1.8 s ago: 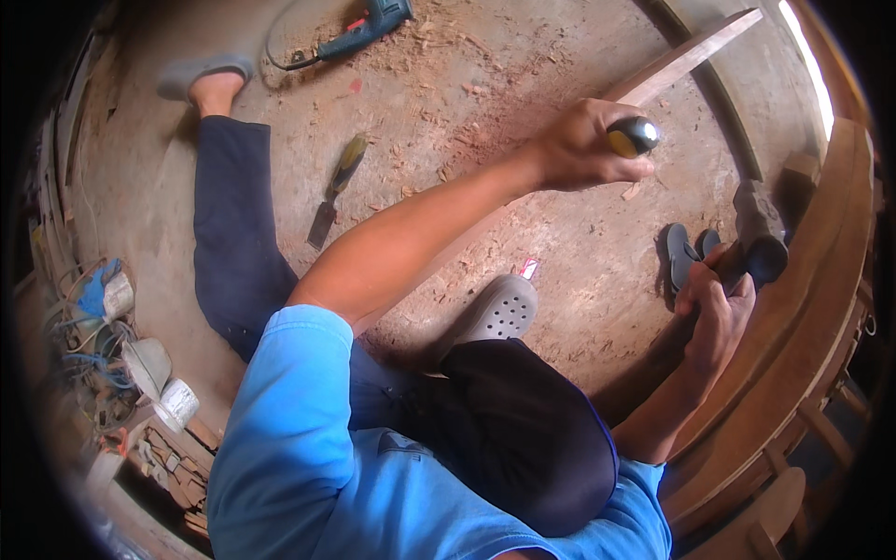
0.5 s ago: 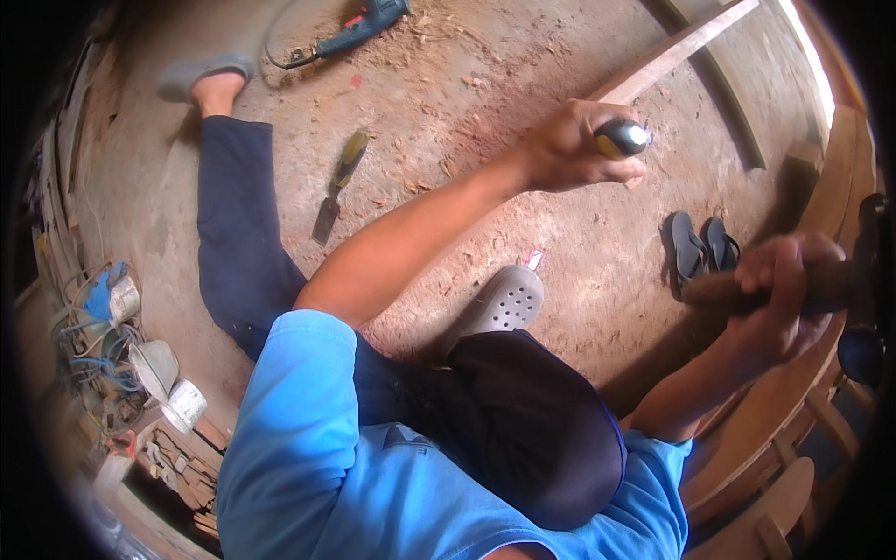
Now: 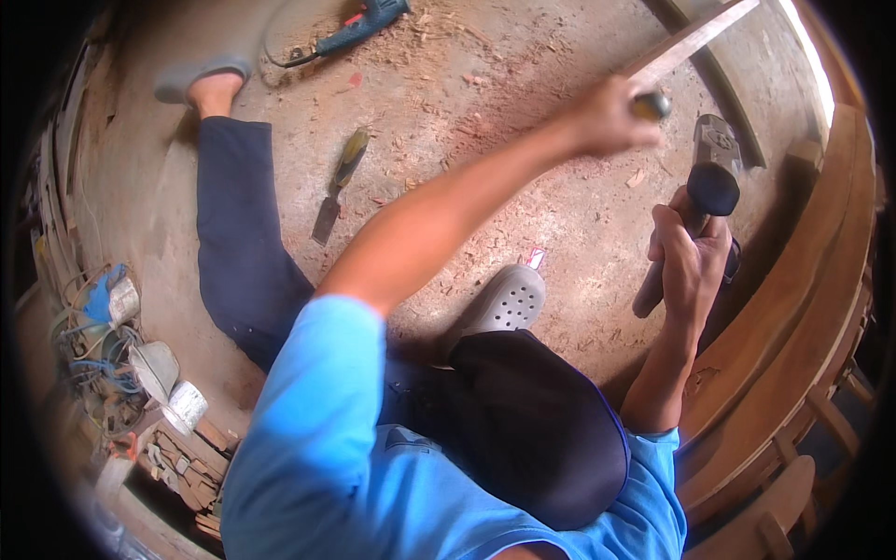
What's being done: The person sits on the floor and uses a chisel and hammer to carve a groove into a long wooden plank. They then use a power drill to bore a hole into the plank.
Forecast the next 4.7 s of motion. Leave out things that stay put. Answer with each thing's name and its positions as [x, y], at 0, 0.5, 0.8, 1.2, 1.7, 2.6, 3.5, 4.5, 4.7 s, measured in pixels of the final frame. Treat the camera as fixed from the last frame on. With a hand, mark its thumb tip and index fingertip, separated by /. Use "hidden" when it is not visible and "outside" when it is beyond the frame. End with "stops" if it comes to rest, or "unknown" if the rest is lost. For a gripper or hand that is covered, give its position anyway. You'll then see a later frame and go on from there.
narrow chisel with yellow and black handle: [648, 106] [620, 137] [604, 140] [576, 172] [535, 210] [477, 245] [522, 282] [579, 213] [595, 210]
small sledgehammer with wooden handle: [700, 203] [811, 283] [659, 181] [813, 294] [675, 251] [636, 269] hidden [611, 280] [611, 280]
long narrow wooden plank with slots: [651, 70] [651, 70] [651, 70] [651, 70] [651, 70] [651, 70] [651, 70] [496, 87] [473, 88]
left hand: [663, 141]/[642, 130] [639, 179]/[617, 159] [630, 175]/[619, 155] [596, 215]/[583, 200] [560, 240]/[543, 221] [521, 254]/[512, 243] [587, 324]/[568, 288] [367, 191]/[355, 216] [369, 225]/[365, 256]
right hand: [663, 214]/[669, 212] [809, 243]/[820, 240] [642, 212]/[653, 192] [767, 258]/[789, 246] [636, 276]/[651, 238] [613, 289]/[615, 268] [575, 286]/[608, 247] [574, 232]/[572, 234] [586, 222]/[578, 223]

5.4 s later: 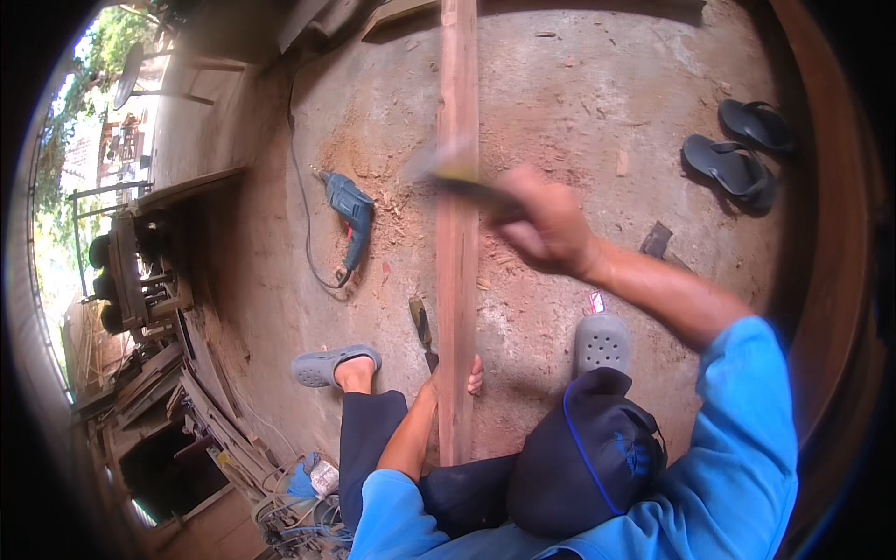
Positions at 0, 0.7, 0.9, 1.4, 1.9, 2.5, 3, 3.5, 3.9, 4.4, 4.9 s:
narrow chisel with yellow and black handle: [473, 190] [448, 150] [481, 209] [514, 259] [515, 263] [608, 223] [635, 200] [530, 231] [559, 216] [549, 228] [504, 213]
long narrow wooden plank with slots: [456, 231] [457, 221] [457, 235] [457, 232] [454, 229] [514, 199] [531, 226] [529, 224] [530, 225] [518, 238] [456, 217]
left hand: [463, 355]/[472, 371] [464, 357]/[470, 371] [464, 356]/[470, 371] [467, 361]/[473, 376] [462, 357]/[470, 377] [495, 371]/[470, 375] [509, 370]/[488, 351] [511, 369]/[487, 350] [494, 376]/[490, 348] [509, 387]/[486, 336] [459, 382]/[418, 335]
right hand: [472, 223]/[484, 202] [482, 196]/[493, 191] [499, 206]/[511, 204] [501, 293]/[507, 311] [518, 284]/[517, 301] [613, 234]/[599, 247] [608, 205]/[613, 185] [528, 187]/[509, 185] [535, 191]/[545, 184] [520, 230]/[535, 196] [477, 213]/[478, 203]

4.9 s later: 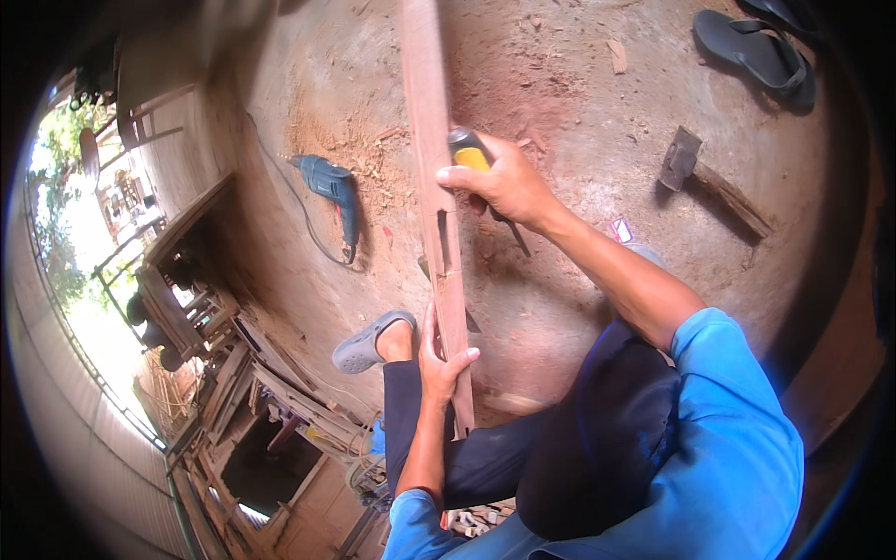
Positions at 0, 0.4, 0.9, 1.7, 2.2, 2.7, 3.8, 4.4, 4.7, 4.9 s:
narrow chisel with yellow and black handle: [475, 161] [427, 165] [449, 152] [627, 197] [629, 197] [624, 199] [654, 163] [573, 159] [498, 109] [613, 30]
wide chisel with dark yellowish handle: [426, 269] [426, 269] [426, 269] [426, 269] [426, 269] [426, 269] [426, 269] [413, 274] [394, 124] [557, 16]
long narrow wooden plank with slots: [433, 168] [397, 180] [414, 174] [428, 166] [437, 161] [439, 133] [495, 0] [525, 6] stops
left hand: [478, 350]/[431, 302] [489, 336]/[442, 305] [505, 321]/[458, 290] [508, 317]/[464, 280] [491, 315]/[477, 279] [468, 275]/[447, 247] [475, 55]/[449, 54] [415, 256]/[406, 258] [394, 97]/[402, 106] [478, 128]/[448, 112]
right hand: [438, 174]/[442, 155] [394, 176]/[393, 138] [411, 163]/[423, 144] [604, 189]/[603, 173] [603, 206]/[612, 192] [594, 216]/[605, 198] [634, 170]/[638, 169] [544, 199]/[544, 214] [471, 150]/[453, 161] [572, 44]/[580, 55]

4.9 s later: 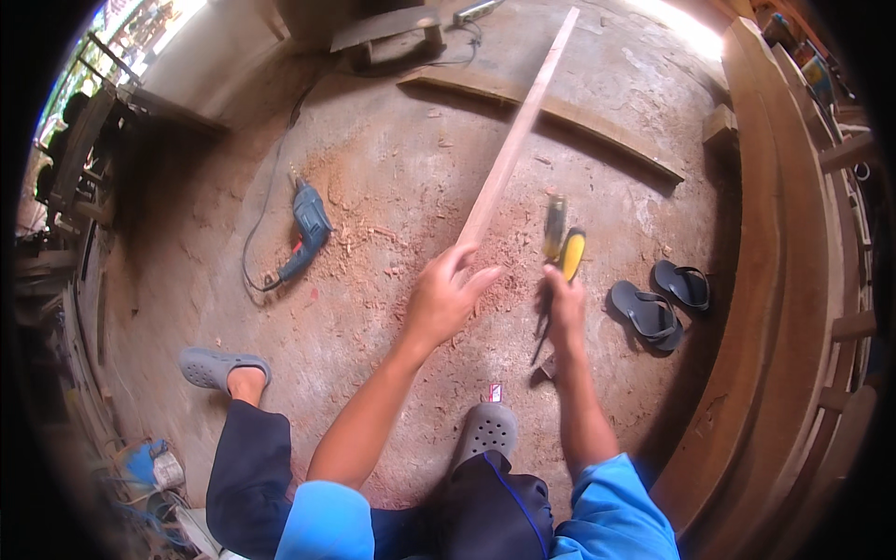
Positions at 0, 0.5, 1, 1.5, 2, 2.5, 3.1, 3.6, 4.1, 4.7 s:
narrow chisel with yellow and black handle: [567, 269] [570, 195] [568, 223] stops
wide chisel with dark yellowish handle: [552, 245] [588, 183] [593, 191] stops
small sledgehammer with wooden handle: [547, 370] [547, 370] [567, 365] [632, 224] [628, 245] stops
long narrow wooden plank with slots: [479, 224] [479, 224] [479, 224] [479, 224] [479, 224] [479, 224] [479, 224] [479, 224] [479, 224] [523, 167]
blue corded power drill: [309, 228] [309, 228] [306, 228] [311, 235] [329, 119] outside outside outside outside outside
left hand: [489, 270]/[468, 252] [363, 275]/[357, 272] [296, 230]/[275, 237] [324, 227]/[292, 212] [355, 78]/[346, 102] outside outside/[420, 35] [420, 18]/[397, 52] [431, 38]/[409, 61] [554, 117]/[528, 116]
right hand: [546, 263]/[544, 271] [592, 218]/[602, 212] [573, 388]/[584, 378] [619, 238]/[637, 228] [237, 167]/[332, 166] outside outside outside outside outside

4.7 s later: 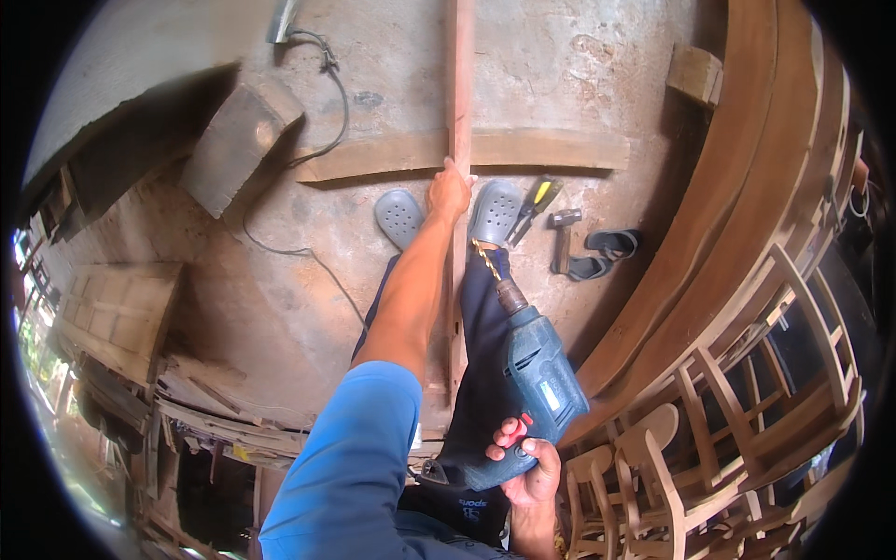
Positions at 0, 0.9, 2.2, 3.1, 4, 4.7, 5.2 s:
long narrow wooden plank with slots: [459, 182] [448, 167] [454, 181] [459, 214] stops
blue corded power drill: [539, 381] [562, 371] [490, 305] [466, 312] stops
left hand: [478, 178]/[448, 161] [469, 182]/[445, 160] [462, 194]/[440, 198] [460, 257]/[470, 272] stops
right hand: [529, 441]/[524, 414] [544, 430]/[543, 399] [472, 359]/[498, 324] [456, 358]/[491, 316] stops

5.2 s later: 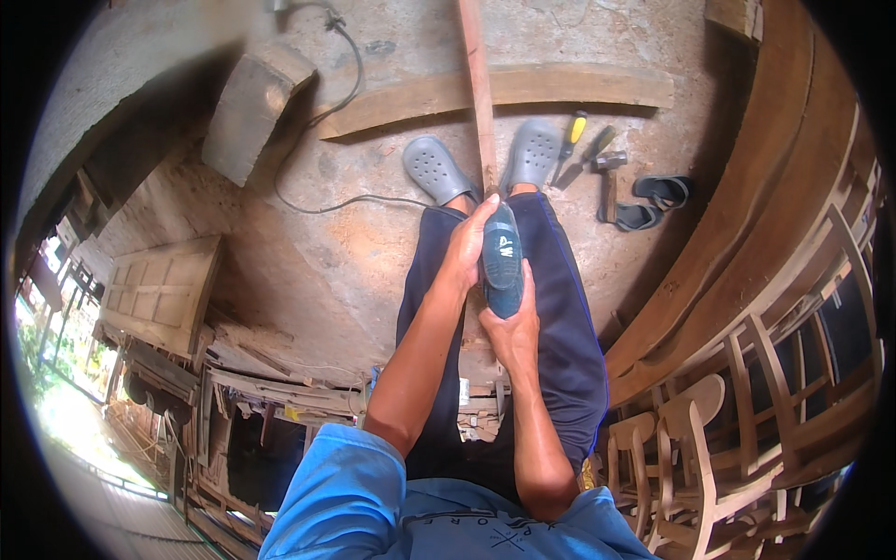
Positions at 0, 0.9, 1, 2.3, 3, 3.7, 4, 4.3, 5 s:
left hand: [494, 196]/[505, 211] [492, 201]/[506, 219] [492, 199]/[506, 218] [513, 217]/[510, 219] [504, 216]/[502, 222] [523, 259]/[477, 222] [521, 259]/[477, 221] [524, 239]/[484, 212] [520, 222]/[501, 209]
right hand: [490, 309]/[525, 265] [489, 312]/[531, 265] [489, 310]/[530, 263] [484, 301]/[524, 258] [480, 301]/[495, 292] [482, 295]/[499, 286] [479, 299]/[499, 284] [484, 301]/[500, 285] [490, 300]/[507, 278]

